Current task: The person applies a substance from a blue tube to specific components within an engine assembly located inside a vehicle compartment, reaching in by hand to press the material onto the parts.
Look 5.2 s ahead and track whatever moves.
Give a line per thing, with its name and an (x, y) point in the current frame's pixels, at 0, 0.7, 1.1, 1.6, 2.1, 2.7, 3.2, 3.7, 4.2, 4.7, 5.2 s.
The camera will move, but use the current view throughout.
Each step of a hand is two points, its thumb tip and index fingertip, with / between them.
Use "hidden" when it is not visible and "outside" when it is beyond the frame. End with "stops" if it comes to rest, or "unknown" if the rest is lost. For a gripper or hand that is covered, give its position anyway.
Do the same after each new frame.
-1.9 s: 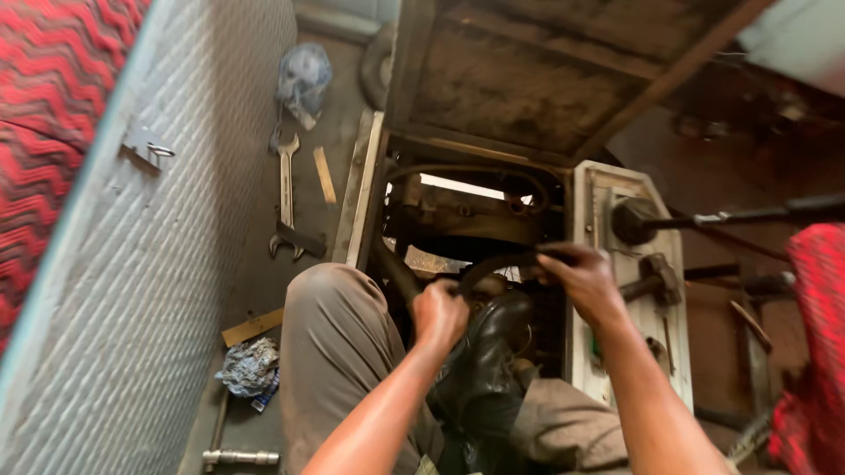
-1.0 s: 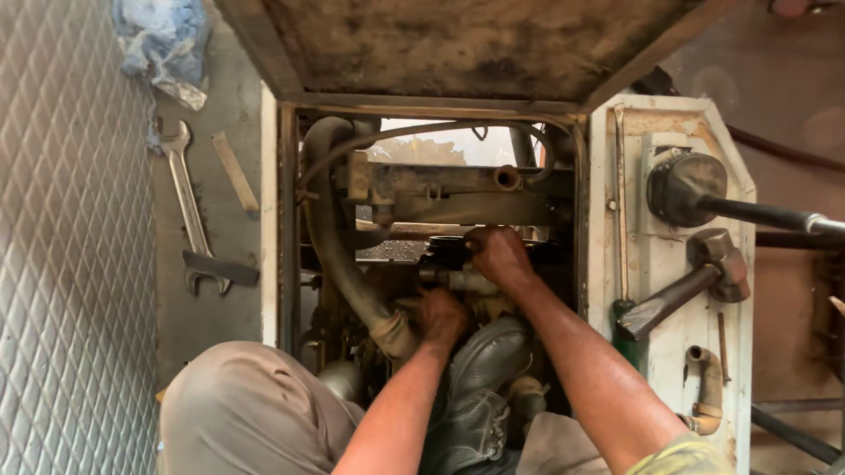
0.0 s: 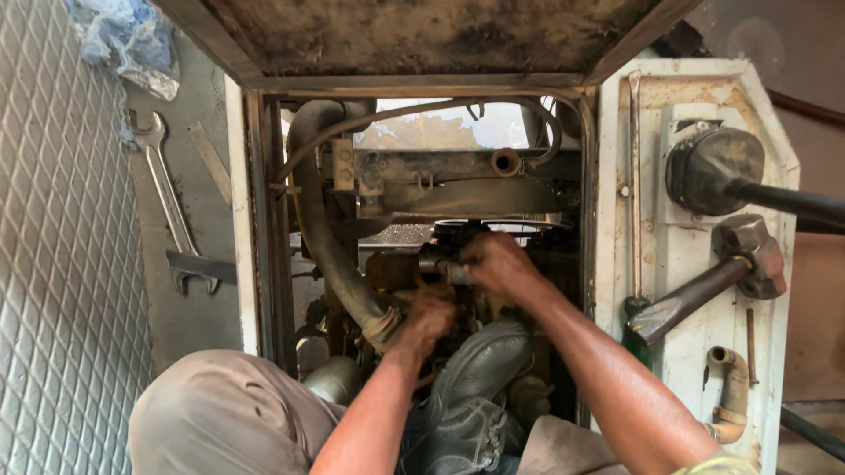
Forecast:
yellow-backed sandpaper strip: (446, 281) (440, 272) (438, 272) (445, 274) (452, 272) (455, 260) (457, 270) (462, 265) (458, 268) (462, 280) (460, 278)
left hand: (463, 308)/(451, 300) (461, 305)/(455, 297) (456, 310)/(454, 300) (451, 304)/(452, 294) (461, 298)/(465, 295) (420, 272)/(391, 245) (454, 252)/(448, 244) (452, 246)/(457, 234) (466, 253)/(447, 230) (463, 263)/(448, 243) (466, 262)/(451, 256)
right hand: (471, 269)/(460, 254) (470, 274)/(459, 258) (466, 276)/(456, 262) (465, 290)/(455, 269) (475, 301)/(470, 287) (486, 263)/(485, 248) (475, 305)/(463, 295) (475, 314)/(461, 309) (474, 316)/(463, 312) (470, 317)/(457, 313) (480, 323)/(469, 324)

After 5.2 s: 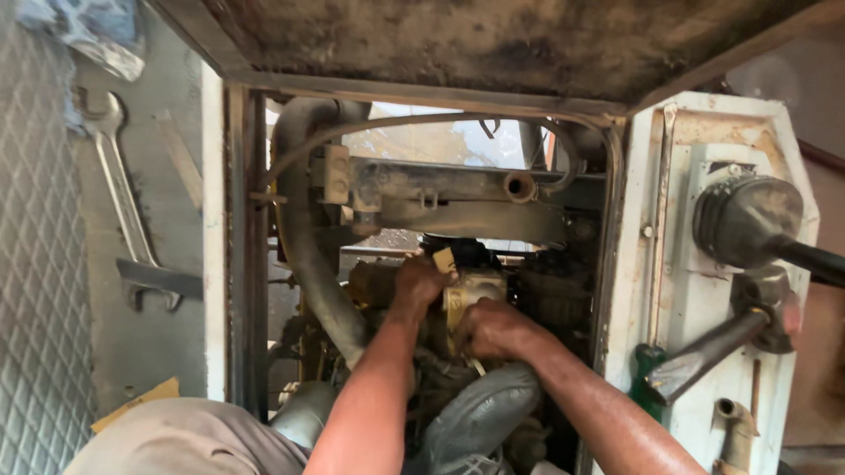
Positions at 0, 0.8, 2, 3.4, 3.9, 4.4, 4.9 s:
left hand: (459, 277)/(442, 268) (455, 272)/(432, 263) (453, 283)/(428, 274) (459, 274)/(437, 259) (424, 259)/(394, 235) (416, 324)/(410, 315) (443, 328)/(430, 301)
right hand: (473, 350)/(461, 349) (472, 342)/(462, 335) (479, 342)/(464, 337) (468, 340)/(464, 338) (501, 294)/(500, 286) (508, 290)/(504, 282) (478, 255)/(484, 231)

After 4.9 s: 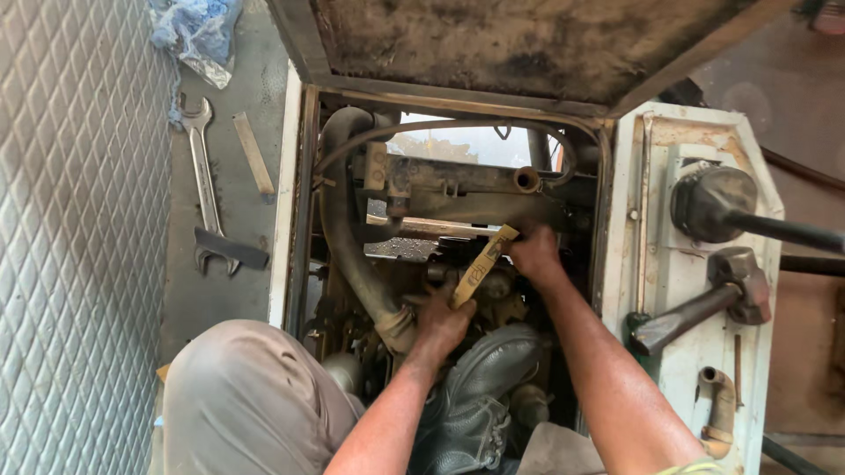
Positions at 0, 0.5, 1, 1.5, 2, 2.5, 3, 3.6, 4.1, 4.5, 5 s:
yellow-backed sandpaper strip: (482, 265) (475, 270) (473, 279) (476, 283) (479, 283) (478, 283) (475, 280) (476, 284) stops
left hand: (467, 304)/(455, 283) (470, 310)/(464, 307) (475, 309)/(461, 313) (474, 304)/(456, 297) (480, 303)/(465, 301) (482, 305)/(465, 303) (477, 303)/(458, 300) (481, 305)/(460, 306) (480, 303)/(460, 305) (484, 303)/(461, 302) (471, 306)/(456, 307)
right hand: (499, 243)/(504, 222) (472, 252)/(474, 246) (461, 264)/(466, 252) (472, 271)/(478, 253) (473, 271)/(475, 263) (470, 267)/(474, 262) (467, 262)/(473, 263) (467, 269)/(472, 263) (466, 268)/(469, 261) (468, 269)/(472, 260) (473, 274)/(475, 269)

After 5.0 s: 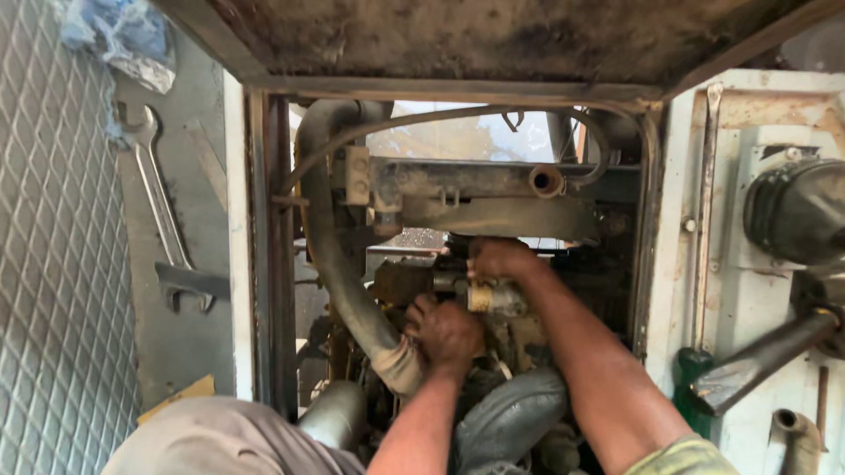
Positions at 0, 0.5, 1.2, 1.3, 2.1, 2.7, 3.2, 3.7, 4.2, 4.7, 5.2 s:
yellow-backed sandpaper strip: (478, 297) (467, 290) outside outside (86, 318) (66, 341) stops
blue sealant tube: hidden hidden hidden hidden (190, 472) (190, 472) (190, 472) outside (15, 264) (8, 233) (114, 333)
small white tube cap: hidden hidden hidden hidden hidden (205, 422) outside outside outside outside (2, 387)
left hand: (470, 317)/(453, 316) (464, 316)/(449, 317) (35, 420)/(26, 423) (76, 419)/(70, 420) (128, 368)/(117, 358) (154, 447)/(140, 438) outside/(178, 463) outside outside/(12, 219) (7, 202)/(19, 204) (157, 379)/(173, 292)
right hand: (472, 271)/(474, 264) (461, 261)/(466, 251) (466, 274)/(460, 262) (470, 265)/(472, 263) (466, 289)/(470, 276) (477, 321)/(481, 303) outside outside (401, 171)/(400, 171) (377, 195)/(399, 177) (346, 407)/(352, 378)

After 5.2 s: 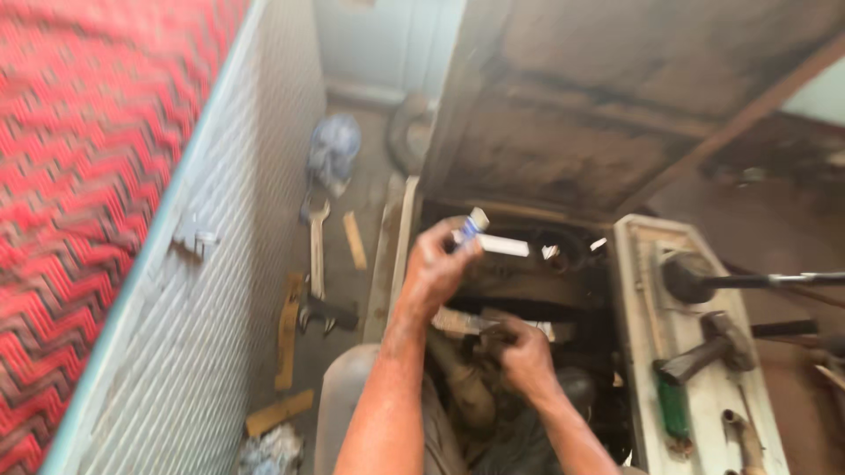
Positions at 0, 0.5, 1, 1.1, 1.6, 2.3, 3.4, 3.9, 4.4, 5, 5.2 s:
blue sealant tube: (463, 235) (598, 469) outside outside (700, 459) (585, 443) outside (567, 467) (551, 463) (414, 206) (416, 211)
small white tube cap: (478, 218) (593, 427) outside outside (703, 427) hidden (738, 410) stops
left hand: (478, 244)/(476, 229) (573, 469)/(595, 449) outside outside (707, 471)/(692, 453) (582, 453)/(579, 441) outside/(571, 464) (556, 469)/(548, 451) (540, 466)/(530, 441) (412, 198)/(418, 200) (412, 203)/(420, 205)
right hand: (485, 339)/(485, 328) (600, 403)/(593, 447) outside outside (729, 442)/(728, 426) (736, 441)/(744, 423) outside outside/(595, 474) outside/(572, 454) (482, 323)/(488, 275) (469, 321)/(484, 278)

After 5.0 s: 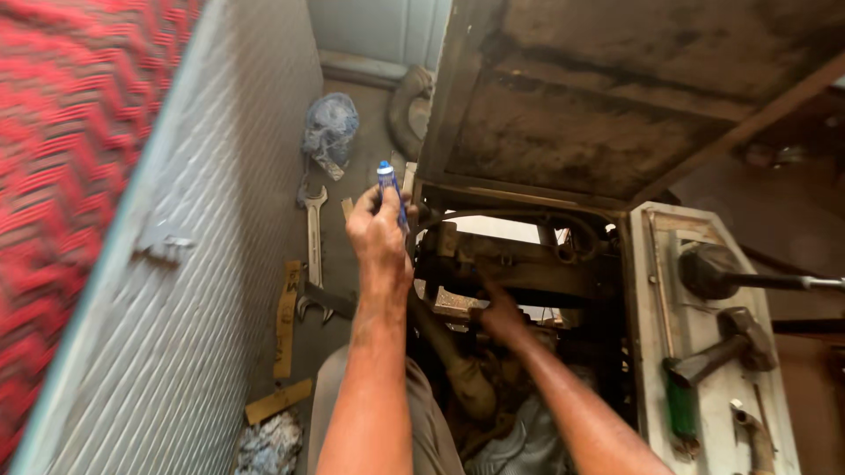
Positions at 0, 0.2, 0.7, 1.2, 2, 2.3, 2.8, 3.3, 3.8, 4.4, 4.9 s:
blue sealant tube: (391, 193) (394, 199) (398, 199) (396, 204) (396, 200) (392, 200) (393, 198) (398, 202) (401, 203) (430, 201) (466, 222)
left hand: (389, 184)/(397, 187) (390, 190)/(399, 192) (395, 188)/(403, 188) (391, 191)/(398, 191) (393, 191)/(400, 190) (388, 190)/(397, 190) (389, 191)/(398, 189) (395, 193)/(404, 193) (398, 194)/(404, 194) (436, 200)/(442, 196) (464, 221)/(465, 216)
right hand: (469, 312)/(477, 262) (458, 309)/(475, 264) (452, 307)/(478, 262) (462, 301)/(488, 265) (468, 300)/(462, 259) (469, 297)/(455, 262) (466, 289)/(461, 270) (454, 304)/(481, 260) (451, 293)/(478, 263) (445, 300)/(449, 287) (496, 249)/(495, 205)

